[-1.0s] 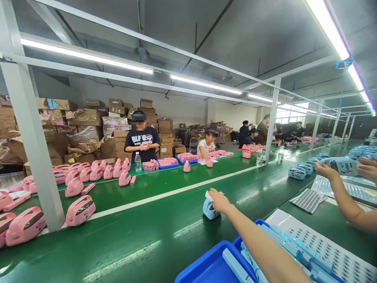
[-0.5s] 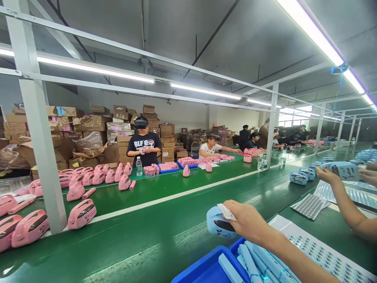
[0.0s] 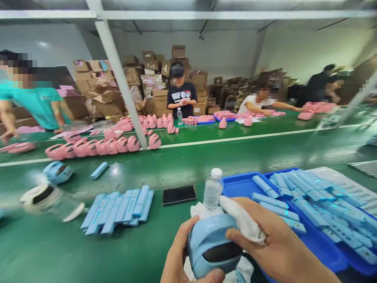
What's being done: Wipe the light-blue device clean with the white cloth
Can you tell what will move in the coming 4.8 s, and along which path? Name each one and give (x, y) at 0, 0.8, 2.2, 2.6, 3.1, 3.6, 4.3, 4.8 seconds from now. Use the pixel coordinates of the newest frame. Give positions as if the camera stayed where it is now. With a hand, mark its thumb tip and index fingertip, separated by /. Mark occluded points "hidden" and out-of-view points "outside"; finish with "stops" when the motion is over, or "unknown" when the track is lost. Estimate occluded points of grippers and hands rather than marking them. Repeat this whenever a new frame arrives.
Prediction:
light-blue Mickey device with handle: (214, 247) (185, 235) (167, 241) (166, 236) (170, 237) (168, 245) (171, 238) (174, 241)
small white wiping cloth: (243, 220) (213, 234) (186, 230) (169, 250) (181, 222) (182, 233) (163, 265) (182, 270)
right hand: (228, 235)/(223, 217) (199, 237)/(202, 222) (187, 225)/(184, 217) (170, 256)/(164, 235) (179, 222)/(178, 221) (180, 231)/(181, 229) (170, 275)/(160, 279) (181, 263)/(184, 274)

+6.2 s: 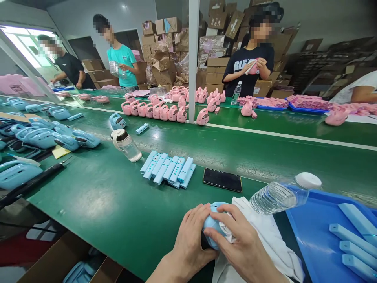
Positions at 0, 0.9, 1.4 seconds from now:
light-blue Mickey device with handle: (214, 226) (206, 208) (203, 205)
small white wiping cloth: (227, 229) (213, 237) (228, 211)
left hand: (208, 240)/(211, 210) (196, 205)/(194, 197) (186, 194)/(201, 191)
right hand: (214, 223)/(211, 214) (235, 203)/(221, 195) (231, 213)/(221, 192)

